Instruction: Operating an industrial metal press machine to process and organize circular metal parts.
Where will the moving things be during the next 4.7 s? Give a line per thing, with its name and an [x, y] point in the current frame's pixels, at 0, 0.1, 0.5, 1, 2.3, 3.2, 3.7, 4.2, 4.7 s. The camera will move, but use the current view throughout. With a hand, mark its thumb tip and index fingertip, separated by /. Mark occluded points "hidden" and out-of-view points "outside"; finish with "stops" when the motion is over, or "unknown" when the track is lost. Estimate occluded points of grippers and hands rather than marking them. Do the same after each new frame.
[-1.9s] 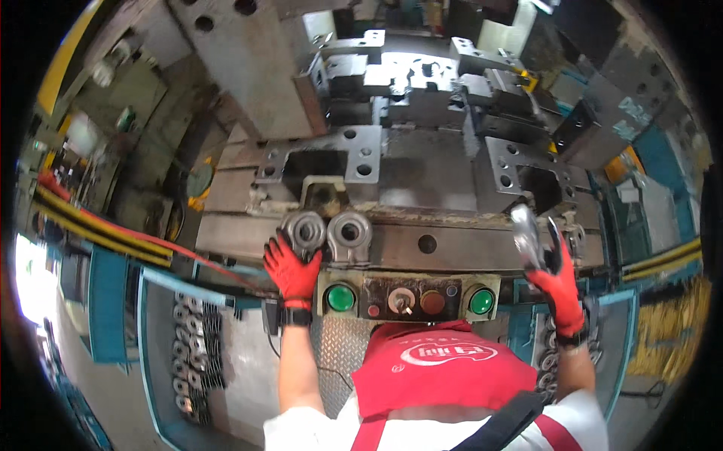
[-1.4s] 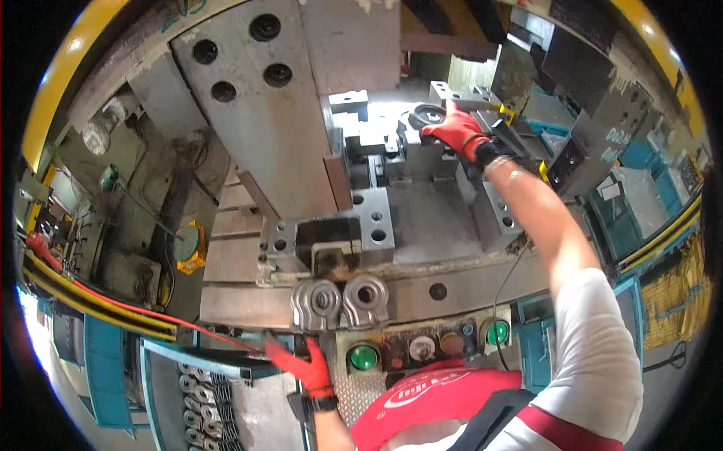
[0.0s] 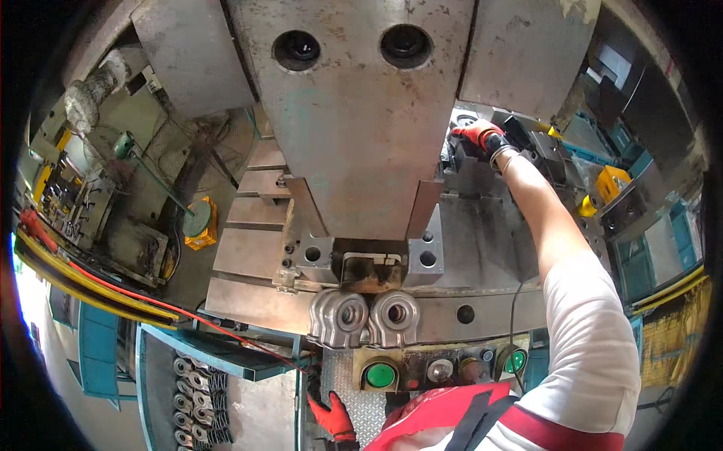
stamped metal ring part: [464, 121] [465, 122] [472, 129] [472, 129] [472, 129] [472, 129] [490, 157] [514, 199] [451, 327]
left hand: [333, 394]/[308, 391] [332, 391]/[308, 388] [338, 382]/[327, 373] [362, 371]/[334, 361] [360, 370]/[334, 361] [492, 164]/[459, 139] [432, 123]/[408, 118] [508, 230]/[480, 195] [459, 346]/[423, 330]
right hand: [449, 130]/[467, 131] [448, 128]/[466, 133] [440, 207]/[452, 183] [502, 356]/[524, 343] [496, 359]/[523, 343] [526, 371]/[524, 361] [557, 367]/[555, 362] [590, 295]/[602, 289] [581, 290]/[594, 273]

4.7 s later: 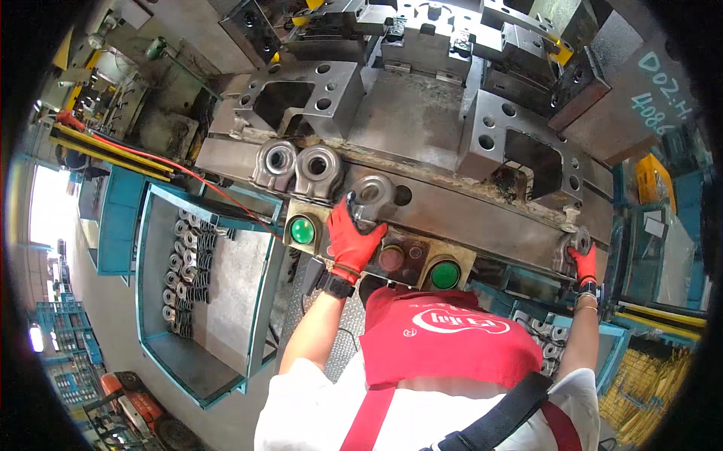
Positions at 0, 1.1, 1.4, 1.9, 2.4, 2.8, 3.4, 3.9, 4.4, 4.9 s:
stamped metal ring part: [580, 241] [434, 114] [440, 11] [435, 16] [431, 20] [433, 10] stops
left hand: [384, 227]/[347, 194] [305, 232]/[287, 206] [261, 229]/[247, 216] [274, 250]/[261, 241] [278, 249]/[267, 242] [291, 239]/[288, 230] [313, 240]/[294, 228] [311, 239]/[293, 227] [311, 238]/[294, 226] [312, 205]/[299, 173]
right hand: [570, 249]/[592, 239] [423, 156]/[465, 97] [422, 24]/[461, 14] [432, 28]/[442, 28] [415, 18]/[444, 19] [381, 144]/[409, 102] [445, 282]/[477, 272] [445, 282]/[478, 273] [444, 282]/[478, 274] [441, 279]/[465, 268]

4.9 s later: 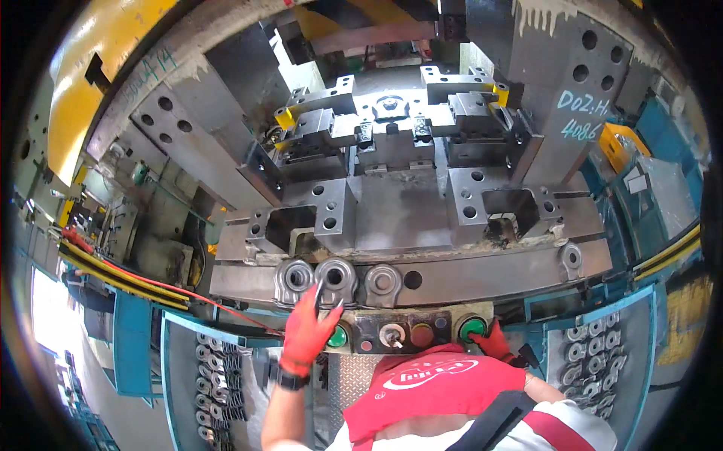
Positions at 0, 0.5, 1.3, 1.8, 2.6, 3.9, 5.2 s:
stamped metal ring part: [390, 108] [390, 108] [371, 148] [386, 282] stops
stamped metal ring part: [572, 259] [572, 259] [572, 260] [572, 256] [460, 256] [391, 104] hidden
left hand: [342, 311]/[321, 286] [406, 123]/[365, 102] [377, 183]/[346, 148] [399, 302]/[360, 274] [369, 317]/[333, 297] [316, 363]/[296, 366] [355, 330]/[324, 331]
right hand: [470, 336]/[487, 318] [498, 351]/[502, 347] [563, 275]/[585, 260] [563, 264]/[584, 248] [458, 288]/[477, 229] [376, 119]/[398, 110] [468, 295]/[477, 280]

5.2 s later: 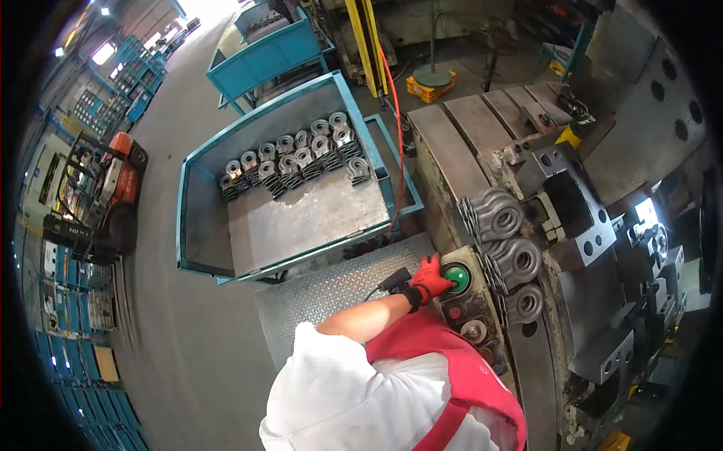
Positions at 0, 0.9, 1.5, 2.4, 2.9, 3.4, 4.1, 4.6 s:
stamped metal ring part: hidden hidden [664, 251] [667, 253] [526, 303] [528, 308] [517, 304] [505, 337]
left hand: [453, 285]/[435, 252] [435, 281]/[427, 255] [647, 276]/[656, 233] [658, 284]/[665, 217] [514, 330]/[531, 282] [517, 323]/[527, 294] [500, 310]/[504, 307] [484, 329]/[480, 321]
right hand: [507, 370]/[518, 370] [482, 395]/[498, 394] [471, 412]/[472, 411] [444, 431]/[442, 430] [495, 438]/[500, 435] [520, 359]/[533, 352] [520, 319]/[528, 318] [505, 348]/[507, 339]

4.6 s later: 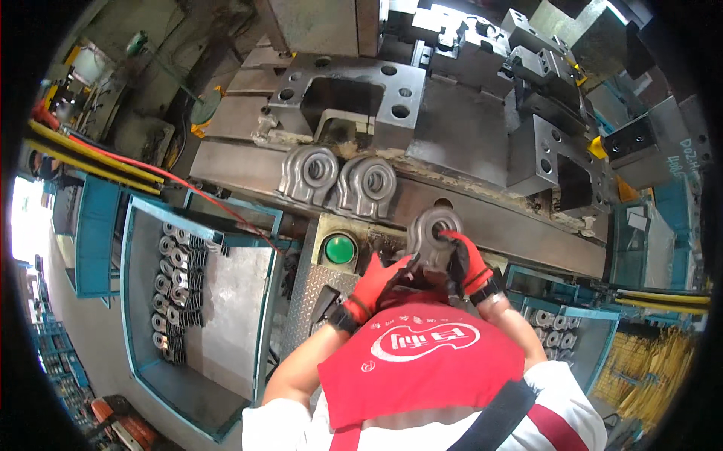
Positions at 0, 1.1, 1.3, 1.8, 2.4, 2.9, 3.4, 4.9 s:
stamped metal ring part: [435, 236] [450, 311] [455, 317] [414, 341] [292, 395] [261, 377] [199, 352] [170, 410]
left hand: [406, 256]/[401, 248] [423, 292]/[435, 283] [420, 303]/[431, 289] [400, 336]/[395, 316] [298, 384]/[289, 371] [267, 368]/[267, 353] [226, 360]/[228, 346] [184, 411]/[182, 409]
right hand: [442, 245]/[437, 235] [483, 300]/[460, 286] [477, 307]/[464, 294] [425, 322]/[410, 304] [299, 397]/[278, 362] [264, 379]/[255, 341] [207, 340]/[200, 323] [188, 401]/[181, 395]

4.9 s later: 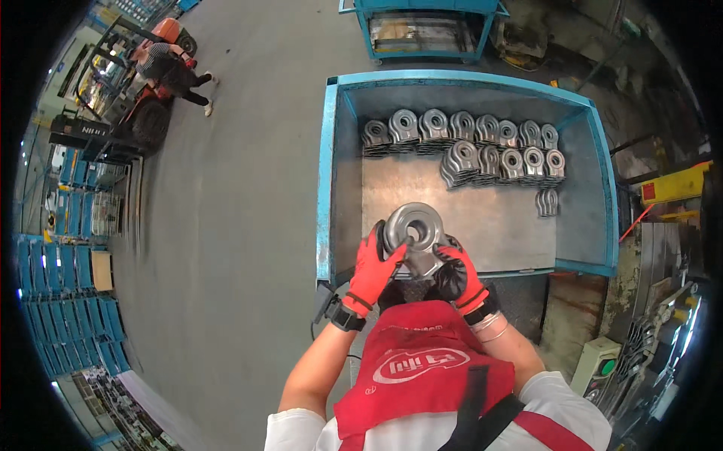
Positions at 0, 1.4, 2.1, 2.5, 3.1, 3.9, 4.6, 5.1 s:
stamped metal ring part: [415, 235] [378, 132] stops
left hand: [401, 246]/[375, 222] [347, 229]/[314, 216] [347, 230]/[314, 216] [341, 225]/[312, 205] [400, 240]/[386, 210] [545, 372]/[549, 361] [614, 369]/[619, 343] [623, 361]/[618, 343]
right hand: [436, 258]/[436, 239] [387, 139]/[396, 143] [378, 138]/[378, 135] [417, 228]/[419, 221] [479, 338]/[471, 340] [500, 400]/[500, 393] [604, 384]/[603, 379] [621, 357]/[617, 361]

